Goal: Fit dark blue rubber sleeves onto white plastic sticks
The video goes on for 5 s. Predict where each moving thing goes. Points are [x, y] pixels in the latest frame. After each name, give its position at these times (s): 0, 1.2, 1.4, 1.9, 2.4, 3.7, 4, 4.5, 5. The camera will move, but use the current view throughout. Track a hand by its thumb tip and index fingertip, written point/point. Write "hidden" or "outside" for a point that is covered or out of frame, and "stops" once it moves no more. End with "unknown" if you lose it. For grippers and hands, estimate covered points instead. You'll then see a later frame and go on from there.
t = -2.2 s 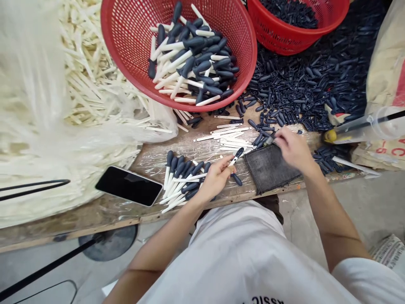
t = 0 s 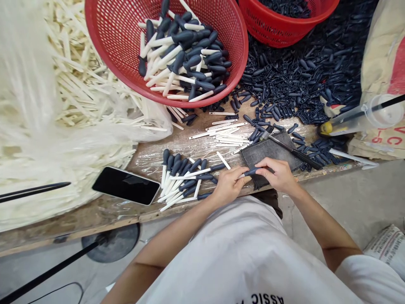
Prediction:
small hammer with black handle: [291, 150] [283, 176] [281, 176] [291, 172] [283, 179] [289, 151] stops
white plastic stick: [240, 177] [239, 165] [236, 165] [238, 162] [238, 163] hidden hidden hidden hidden
dark blue rubber sleeve: [251, 172] [250, 158] [246, 159] [249, 157] [251, 157] hidden hidden hidden hidden
white plastic stick: hidden hidden hidden hidden hidden [214, 171] [215, 169] [219, 154] [227, 146]
left hand: [250, 176]/[251, 173] [241, 165]/[242, 172] [241, 164]/[241, 171] [238, 164]/[243, 162] [239, 165]/[243, 166] [218, 161]/[219, 168] [221, 162]/[218, 169] [216, 152]/[218, 151] [228, 146]/[229, 147]
right hand: [256, 169]/[255, 170] [268, 168]/[261, 153] [265, 171]/[257, 156] [273, 162]/[270, 148] [263, 171]/[258, 158] [220, 172]/[220, 173] [220, 178]/[221, 178] [226, 150]/[223, 148] [236, 151]/[233, 148]

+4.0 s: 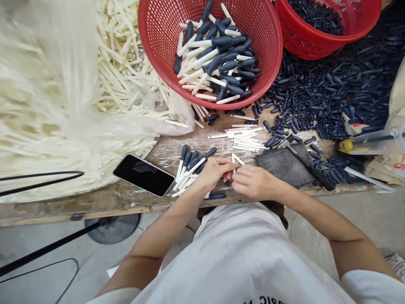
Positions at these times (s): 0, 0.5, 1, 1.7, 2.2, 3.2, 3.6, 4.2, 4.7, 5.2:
white plastic stick: [233, 171] [238, 158] [249, 152] [250, 157] [250, 161] [250, 168] [254, 168] [255, 163] [246, 157] [252, 159]
dark blue rubber sleeve: hidden hidden hidden hidden hidden [298, 123] [267, 157] [265, 159] [253, 149] [263, 148]
left hand: [240, 166]/[235, 172] [238, 156]/[238, 155] [250, 152]/[250, 152] [253, 155]/[253, 156] [249, 159]/[251, 160] [253, 170]/[255, 169] [259, 168]/[258, 157] [258, 164]/[262, 163] [253, 158]/[252, 157] [263, 164]/[261, 152]
right hand: [237, 181]/[236, 181] [244, 154]/[241, 151] [255, 157]/[253, 154] [257, 161]/[250, 155] [262, 166]/[251, 161] [299, 126]/[298, 122] [274, 157]/[270, 156] [266, 160]/[268, 160] [284, 121]/[281, 117] [269, 153]/[269, 145]

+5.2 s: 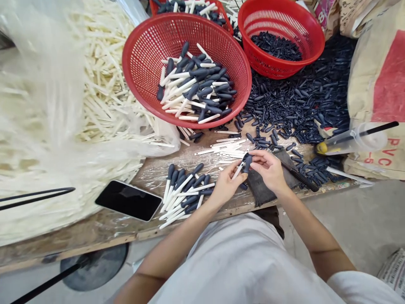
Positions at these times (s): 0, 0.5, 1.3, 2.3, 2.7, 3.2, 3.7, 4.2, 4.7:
small hammer with black handle: [294, 171] [294, 171] [294, 171] [296, 190] [291, 190] [287, 194] [291, 192] [280, 170] [277, 168]
white plastic stick: [238, 171] [240, 178] [243, 186] [242, 178] [243, 178] [241, 179] [240, 177] [192, 180] hidden
dark blue rubber sleeve: [246, 159] [251, 171] [254, 182] [253, 172] [254, 173] [253, 173] [252, 172] [202, 170] [198, 169]
left hand: [248, 175]/[246, 162] [250, 175]/[252, 170] [253, 186]/[254, 182] [244, 178]/[244, 184] [244, 178]/[245, 185] [245, 179]/[245, 184] [240, 178]/[244, 175] [197, 186]/[200, 181] [226, 171]/[226, 167]
right hand: [251, 163]/[250, 155] [256, 172]/[254, 168] [258, 182]/[255, 178] [281, 179]/[274, 170] [271, 181]/[268, 168] [266, 186]/[261, 172] [273, 182]/[270, 170] [255, 164]/[251, 162] [228, 173]/[230, 172]

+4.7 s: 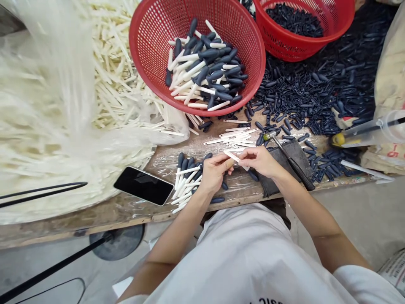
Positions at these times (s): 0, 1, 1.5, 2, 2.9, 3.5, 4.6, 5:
white plastic stick: [232, 156] [226, 159] [216, 154] [234, 159] [240, 158] [248, 167] [248, 168] [252, 170]
dark blue rubber sleeve: hidden hidden hidden hidden hidden hidden [262, 154] [259, 165]
left hand: [236, 160]/[236, 156] [228, 156]/[227, 156] [217, 151]/[217, 151] [234, 157]/[234, 154] [242, 159]/[242, 162] [242, 169]/[245, 168] [251, 168]/[250, 158] [253, 172]/[258, 162]
right hand: [237, 162]/[239, 162] [240, 152]/[239, 153] [247, 146]/[244, 146] [240, 150]/[238, 152] [243, 164]/[238, 160] [258, 168]/[256, 173] [269, 153]/[266, 154] [263, 169]/[261, 170]

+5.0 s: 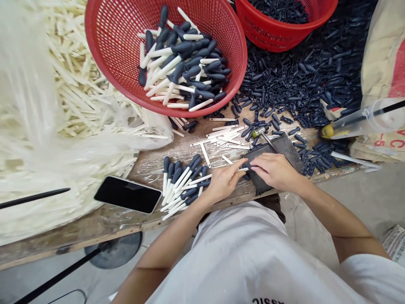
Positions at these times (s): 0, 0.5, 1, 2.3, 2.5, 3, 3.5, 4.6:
small hammer with black handle: [277, 153] [277, 153] [277, 153] [280, 153] [281, 153] [292, 178] [285, 183] [287, 165]
white plastic stick: [241, 170] [240, 169] [229, 158] [234, 174] [236, 172] [241, 168] [240, 168] [184, 173]
dark blue rubber sleeve: [248, 165] [248, 166] [235, 148] [244, 166] [248, 164] [254, 162] [253, 163] [191, 161]
left hand: [242, 172]/[248, 161] [241, 169]/[245, 166] [232, 161]/[233, 154] [237, 174]/[239, 169] [240, 171]/[242, 172] [246, 168]/[245, 171] [246, 168]/[246, 169] [188, 177]/[191, 173]
right hand: [252, 168]/[250, 169] [251, 166]/[247, 167] [253, 113]/[252, 106] [265, 145]/[268, 141] [274, 144]/[274, 141] [278, 168]/[273, 156] [268, 174]/[263, 161] [270, 155]/[269, 150]

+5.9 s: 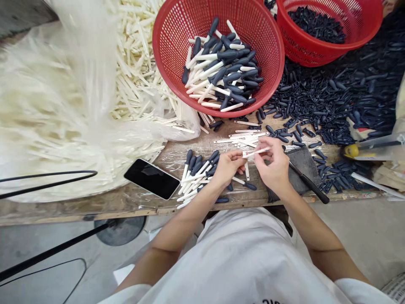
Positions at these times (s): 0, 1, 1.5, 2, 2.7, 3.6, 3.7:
white plastic stick: [255, 153] [254, 156] [254, 157] [261, 166] [253, 161] [255, 176] [255, 174]
left hand: [250, 160]/[248, 157] [259, 158]/[255, 157] [261, 163]/[258, 158] [263, 162]/[260, 160] [255, 162]/[254, 164] [252, 175]/[248, 186] [250, 173]/[246, 183]
right hand: [255, 154]/[254, 145] [262, 164]/[255, 161] [263, 166]/[255, 162] [264, 167]/[259, 162] [261, 172]/[251, 166] [261, 176]/[259, 181] [263, 176]/[260, 178]

